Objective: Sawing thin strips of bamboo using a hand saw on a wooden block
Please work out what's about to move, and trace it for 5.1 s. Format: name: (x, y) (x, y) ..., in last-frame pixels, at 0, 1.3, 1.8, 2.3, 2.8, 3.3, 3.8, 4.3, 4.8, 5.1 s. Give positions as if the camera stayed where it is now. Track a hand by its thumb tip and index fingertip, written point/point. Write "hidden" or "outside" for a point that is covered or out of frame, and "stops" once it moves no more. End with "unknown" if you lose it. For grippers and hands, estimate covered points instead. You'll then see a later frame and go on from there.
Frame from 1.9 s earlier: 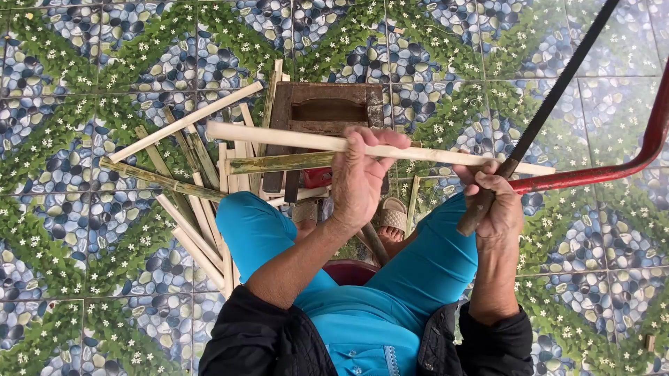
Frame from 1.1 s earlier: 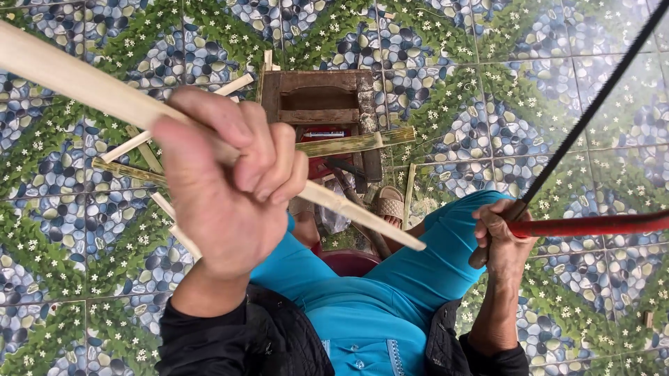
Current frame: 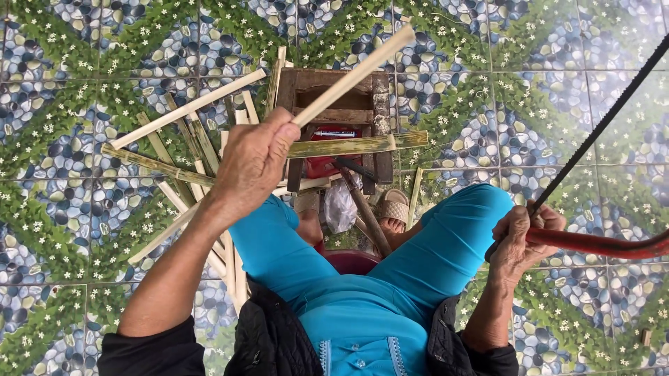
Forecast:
red bow saw: (638, 249) (620, 149) (598, 119) (597, 113) (602, 113) (604, 115) (608, 115) (599, 115) (593, 112) (603, 112)
long pale bamboo strip: (272, 144) (229, 145) (238, 144) (232, 146) (232, 148) (228, 147) (225, 146) (240, 102) (282, 96) (287, 95)
left hand: (290, 130)/(295, 139) (315, 136)/(325, 111) (317, 132)/(325, 109) (314, 134)/(322, 111) (313, 136)/(319, 112) (309, 131)/(314, 107) (309, 130)/(312, 105) (297, 101)/(328, 68) (340, 98)/(353, 81) (346, 98)/(361, 81)
right hand: (523, 209)/(535, 214) (497, 202)/(491, 201) (488, 194)/(484, 194) (486, 194)/(483, 193) (488, 194)/(483, 194) (487, 194)/(484, 193) (488, 194)/(485, 194) (488, 194)/(484, 193) (489, 198)/(488, 199) (490, 199)/(488, 199)

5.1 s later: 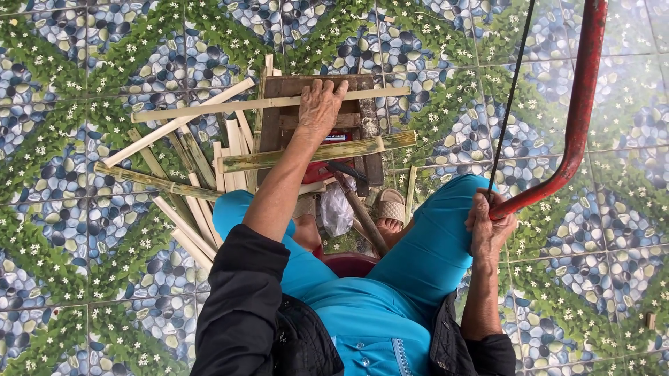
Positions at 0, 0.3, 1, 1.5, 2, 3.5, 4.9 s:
red bow saw: (581, 99) (584, 101) (589, 106) (586, 105) (562, 99) (556, 101) (572, 103)
long pale bamboo strip: (272, 102) (280, 100) (289, 97) (290, 97) (293, 97) (290, 105) (281, 106)
wide green bamboo strip with pale underside: (319, 153) (319, 153) (319, 153) (319, 153) (319, 153) (321, 148) (327, 141)
left hand: (331, 102)/(344, 83) (339, 100)/(351, 82) (354, 106)/(357, 89) (314, 104)/(314, 97) (319, 105)/(322, 95) (341, 160)/(343, 137) (325, 108)/(333, 107)
right hand: (479, 193)/(477, 192) (478, 194)/(476, 192) (481, 195)/(478, 193) (478, 193)/(477, 192) (469, 189)/(469, 189) (466, 188)/(465, 187) (473, 192)/(472, 192)

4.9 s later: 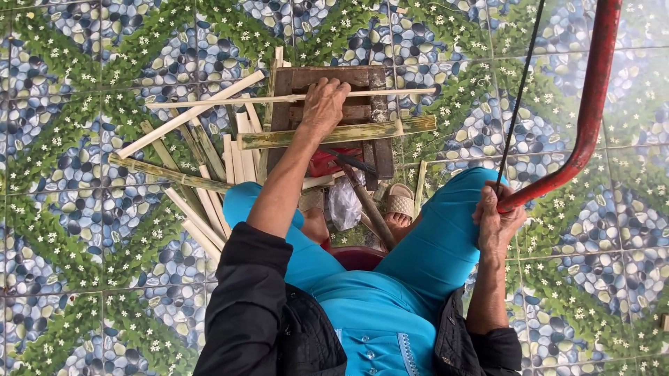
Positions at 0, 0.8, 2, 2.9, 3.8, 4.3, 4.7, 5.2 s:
red bow saw: (594, 94) (589, 101) (603, 112) (617, 102) (474, 105) (431, 99) (413, 101) (412, 103)
long pale bamboo strip: (292, 98) (268, 99) (255, 99) (249, 100) (246, 104) stops
left hand: (335, 100)/(343, 99) (307, 100)/(316, 90) (319, 103)/(311, 102) (317, 100)/(314, 103) (309, 102)/(313, 103) (309, 106)/(315, 96) (310, 107)/(315, 98) (322, 113)/(323, 113)
right hand: (486, 186)/(485, 186) (488, 187)/(483, 184) (489, 191)/(484, 186) (484, 185)/(483, 180) (419, 214)/(419, 204) (382, 231)/(377, 229) (398, 237)/(367, 222) (395, 231)/(368, 219)

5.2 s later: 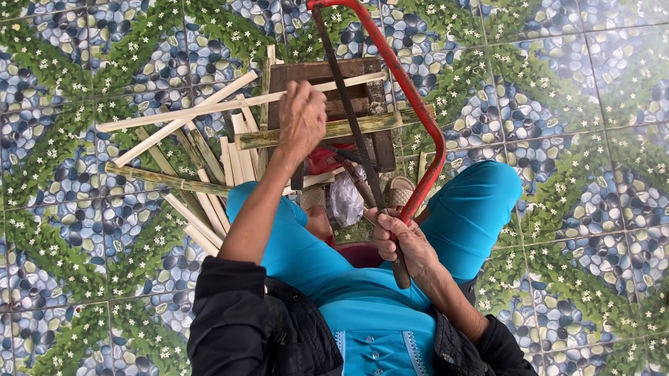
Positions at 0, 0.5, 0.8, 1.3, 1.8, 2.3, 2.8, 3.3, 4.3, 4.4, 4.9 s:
red bow saw: (409, 92) (408, 92) (403, 88) (405, 93) (408, 97) (408, 97) (407, 93) (407, 93) (377, 95) (378, 95) (385, 96)
wide green bamboo strip with pale underside: (336, 127) (326, 131) (275, 189) (249, 206) (295, 158) (303, 151) stops
left hand: (318, 108)/(319, 108) (327, 144)/(326, 122) (278, 197)/(279, 174) (262, 210)/(256, 193) (300, 161)/(297, 143) (311, 157)/(309, 138) (329, 199)/(320, 180) (276, 103)/(279, 90) (273, 94)/(276, 93) (274, 91)/(278, 91) (274, 84)/(280, 84)
right hand: (399, 222)/(371, 211) (389, 220)/(372, 213) (386, 219)/(372, 214) (383, 218)/(370, 214) (382, 219)/(372, 218) (381, 220)/(377, 225) (379, 219)/(375, 225) (373, 221)/(366, 216) (376, 223)/(376, 213) stops

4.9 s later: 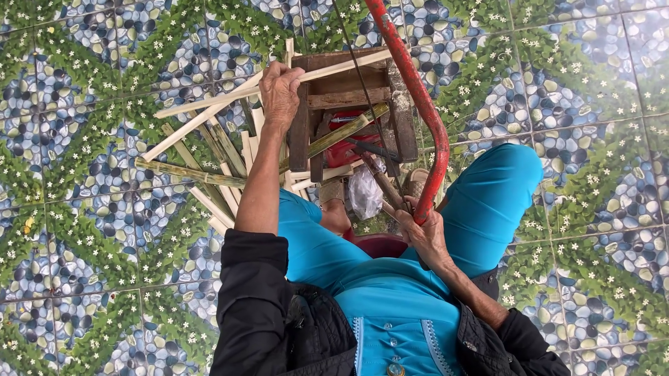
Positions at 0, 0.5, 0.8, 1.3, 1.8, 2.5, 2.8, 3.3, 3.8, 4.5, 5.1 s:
red bow saw: (412, 81) (428, 79) (432, 75) (434, 78) (431, 76) (421, 43) (420, 47) (428, 55) (438, 61) (442, 52) (437, 67)
short bamboo piece: hidden hidden hidden hidden hidden hidden hidden hidden hidden (345, 118) (345, 172)
left hand: (299, 73)/(304, 73) (293, 92)/(300, 77) (262, 134)/(268, 122) (335, 168)/(336, 157) (356, 129)/(346, 111) (357, 115)/(354, 116) (359, 113)/(357, 104) (362, 106)/(359, 103) (362, 104)/(362, 107) (369, 118)/(365, 119) (356, 181)/(349, 171)
right hand: (400, 212)/(399, 204) (399, 212)/(395, 215) (399, 213)/(396, 214) (398, 214)/(395, 209) (401, 212)/(398, 213) (406, 203)/(409, 214) (406, 203)/(396, 201) (413, 207)/(402, 204) (420, 206)/(418, 212) (416, 204)/(421, 220) (410, 208)/(415, 220)

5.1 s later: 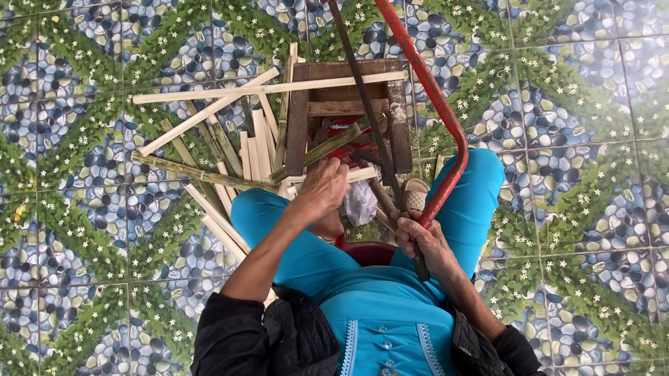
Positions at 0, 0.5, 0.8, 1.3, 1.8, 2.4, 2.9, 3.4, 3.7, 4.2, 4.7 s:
wide green bamboo strip with pale underside: (328, 146) hidden hidden hidden hidden hidden hidden (305, 169) (348, 168) (368, 145) (369, 143)
short bamboo piece: (337, 178) (341, 82) (333, 79) (308, 77) (250, 159) hidden hidden (314, 188) (361, 183) (367, 171) (354, 183)
left hand: (347, 187)/(341, 177) (346, 92)/(349, 74) (344, 88)/(343, 71) (315, 84)/(309, 71) (254, 146)/(256, 149) (294, 145)/(292, 145) (299, 146)/(284, 144) (320, 169)/(308, 172) (368, 171)/(356, 170) (370, 153)/(370, 152) (354, 178)/(360, 193)
right hand: (396, 217)/(400, 230) (397, 220)/(389, 219) (397, 216)/(401, 231) (397, 217)/(398, 225) (397, 220)/(397, 221) (388, 212)/(392, 231) (388, 215)/(392, 226) (391, 214)/(395, 224) (397, 215)/(399, 220) (405, 215)/(406, 218) (405, 214)/(403, 213)

